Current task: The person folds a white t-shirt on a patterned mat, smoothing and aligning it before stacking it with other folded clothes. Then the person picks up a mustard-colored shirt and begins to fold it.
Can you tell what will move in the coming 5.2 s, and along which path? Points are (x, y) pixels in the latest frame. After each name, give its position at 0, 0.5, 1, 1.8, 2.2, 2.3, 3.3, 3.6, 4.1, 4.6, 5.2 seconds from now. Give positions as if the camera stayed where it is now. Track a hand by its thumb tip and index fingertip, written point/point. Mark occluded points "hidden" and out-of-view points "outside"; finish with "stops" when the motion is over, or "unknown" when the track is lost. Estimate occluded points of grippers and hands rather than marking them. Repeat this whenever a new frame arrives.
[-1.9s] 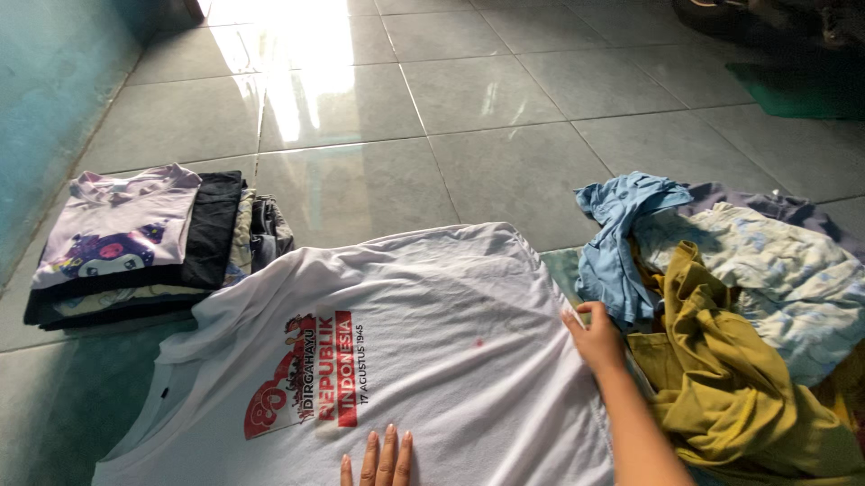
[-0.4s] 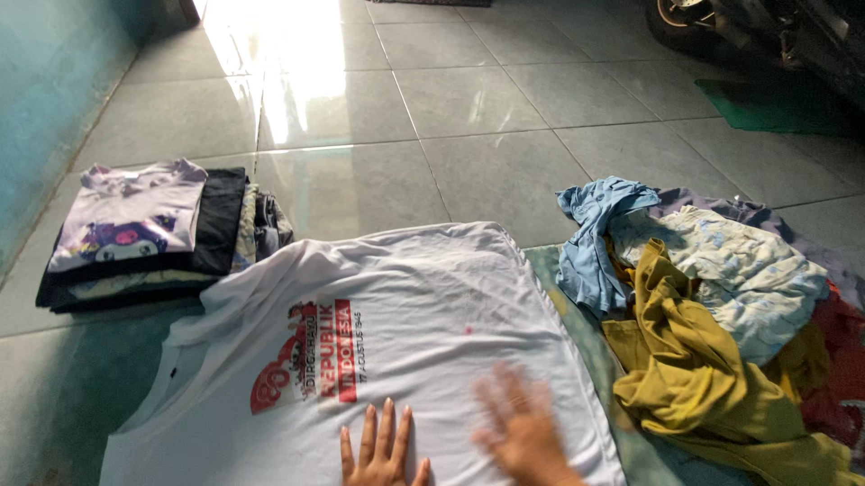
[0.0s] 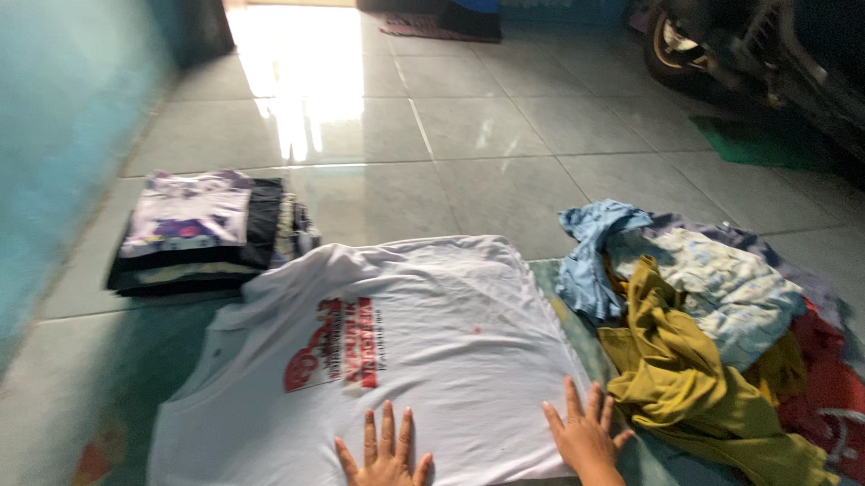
white t-shirt with red print: (385, 354) (388, 375) (391, 373) (385, 366) (392, 367) (394, 364) (391, 420) (406, 412) (390, 408) (384, 407) (374, 405)
left hand: (430, 454)/(405, 412) outside/(302, 482) (201, 455)/outside (186, 461)/(179, 479) (228, 468)/(202, 452) (232, 477)/(212, 473) outside (225, 373)/(205, 392) (157, 383)/(168, 393) (171, 364)/(161, 362) (383, 408)/(354, 368)
right hand: (546, 408)/(571, 376) outside/(478, 431) outside (340, 431)/(357, 427) (481, 462)/(476, 453) (547, 448)/(533, 428) (563, 426)/(561, 420) (420, 393)/(432, 362) (369, 403)/(385, 364) (363, 404)/(377, 363) (396, 425)/(393, 383)

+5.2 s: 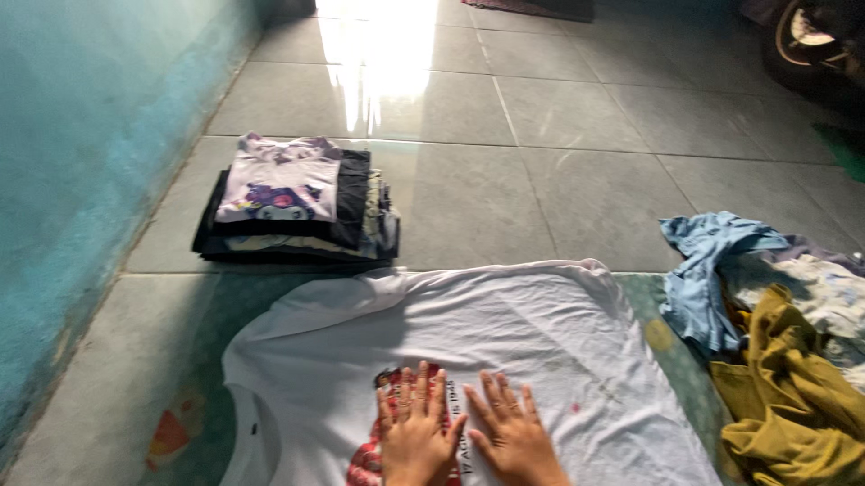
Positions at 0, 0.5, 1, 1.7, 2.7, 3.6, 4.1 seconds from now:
white t-shirt with red print: (453, 412) (442, 397) (446, 367) (443, 366) (457, 366) (453, 358) (444, 375)
left hand: (466, 418)/(438, 371) (484, 367)/(465, 334) (499, 379)/(479, 336) (504, 384)/(479, 339) (425, 286)/(408, 271) (491, 332)/(479, 299) (508, 373)/(490, 336)
right hand: (472, 435)/(471, 390) (534, 383)/(538, 348) (617, 292)/(635, 286) (635, 261)/(627, 271) (611, 293)/(630, 285) (501, 340)/(505, 309) (568, 387)/(580, 353)

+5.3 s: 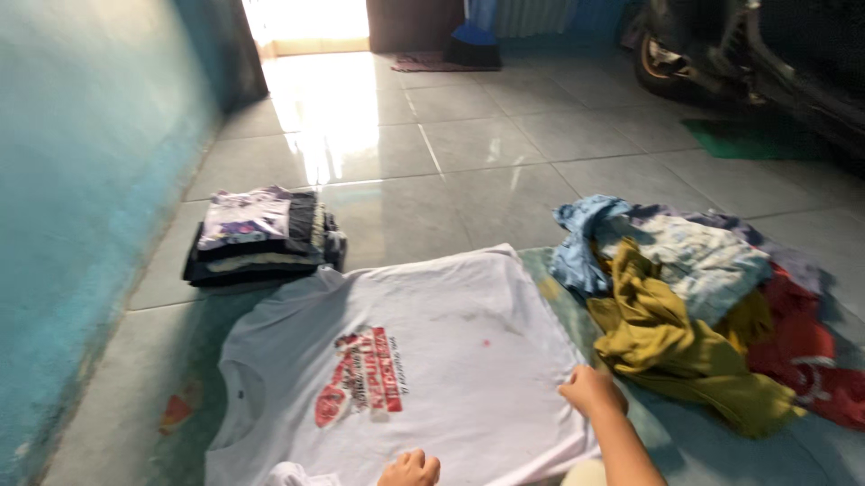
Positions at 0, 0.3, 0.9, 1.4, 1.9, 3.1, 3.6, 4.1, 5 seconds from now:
white t-shirt with red print: (399, 371) (410, 375) (407, 377) (407, 358) (402, 327) (402, 337) (401, 343) stops
left hand: (435, 471)/(430, 469) (415, 481)/(409, 480) outside (282, 417)/(287, 410) (293, 288)/(291, 270) (266, 391)/(252, 393) (223, 420)/(234, 424) (228, 415)/(219, 429) (212, 429)/(216, 443)
right hand: (563, 392)/(574, 385) (597, 444)/(618, 449) (625, 433)/(631, 418) (601, 356)/(592, 350) (564, 309)/(571, 300) (414, 407)/(416, 372) (368, 439)/(369, 406) (480, 394)/(476, 387) (556, 364)/(551, 358)

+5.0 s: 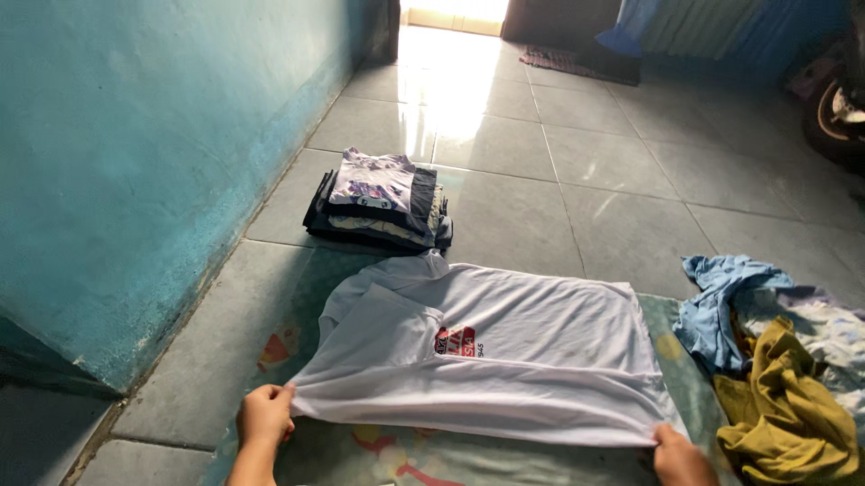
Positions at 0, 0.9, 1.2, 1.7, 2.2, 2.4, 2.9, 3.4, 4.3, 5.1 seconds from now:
left hand: (293, 385)/(292, 400) (451, 370)/(455, 369) (475, 373)/(460, 365) (530, 397)/(530, 376) (595, 446)/(590, 399) (595, 445)/(590, 397) (598, 445)/(592, 399) (598, 445)/(592, 399) (595, 452)/(574, 389) (601, 453)/(577, 390)
right hand: (658, 437)/(652, 428) (681, 414)/(683, 401) (666, 387)/(662, 392) (669, 383)/(668, 383) (689, 464)/(696, 475) (690, 477)/(699, 483) (694, 470)/(696, 474) (692, 476)/(692, 478) (604, 430)/(596, 395) (621, 400)/(639, 376)

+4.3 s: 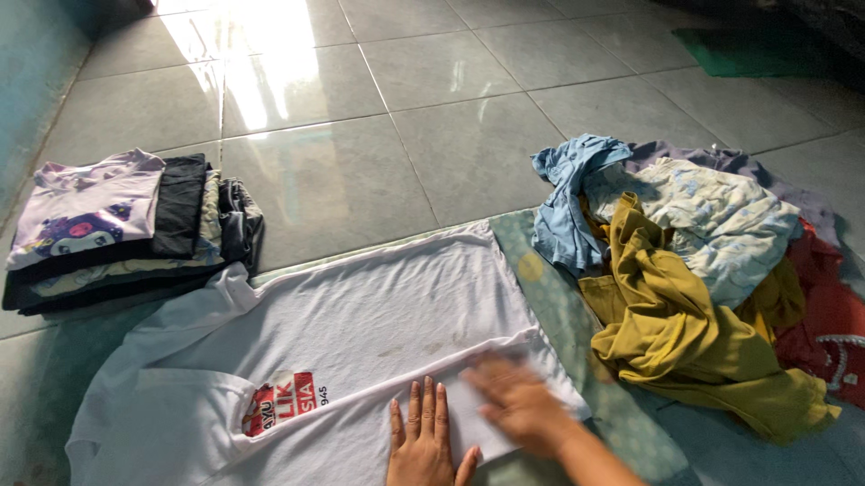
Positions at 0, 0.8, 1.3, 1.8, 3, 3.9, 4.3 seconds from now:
white t-shirt with red print: (331, 371) (336, 380) (334, 389) (327, 400) (315, 403) (297, 405) (292, 403)
left hand: (477, 448)/(434, 388) (483, 446)/(438, 387) (405, 453)/(347, 414) (284, 485)/(227, 444) outside outside outside
right hand: (483, 413)/(468, 373) (498, 362)/(511, 326) (475, 377)/(507, 334) (373, 466)/(390, 405) outside/(251, 460) outside (252, 441)/(249, 417)

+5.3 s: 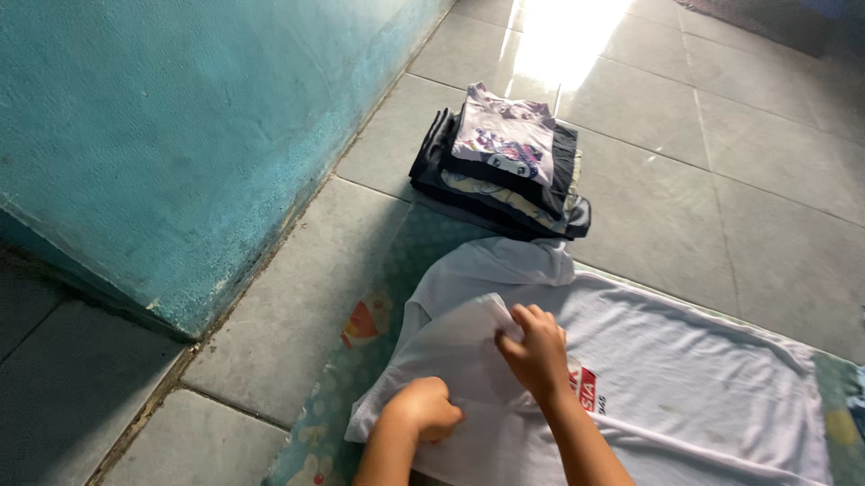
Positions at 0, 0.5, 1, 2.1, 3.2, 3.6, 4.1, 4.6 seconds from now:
white t-shirt with red print: (592, 389) (616, 411) (608, 405) (600, 399) (618, 401) (612, 396) stops
left hand: (456, 417)/(440, 430) (421, 454)/(407, 447) (518, 419)/(516, 390) (522, 423)/(540, 385) (562, 398)/(573, 385) (558, 393)/(577, 381) outside/(658, 443) outside/(658, 442)
right hand: (500, 336)/(509, 323) outside/(551, 459) (557, 369)/(565, 376) (671, 475)/(683, 445) outside/(668, 462) outside/(667, 459) outside/(678, 458) outside/(803, 467)

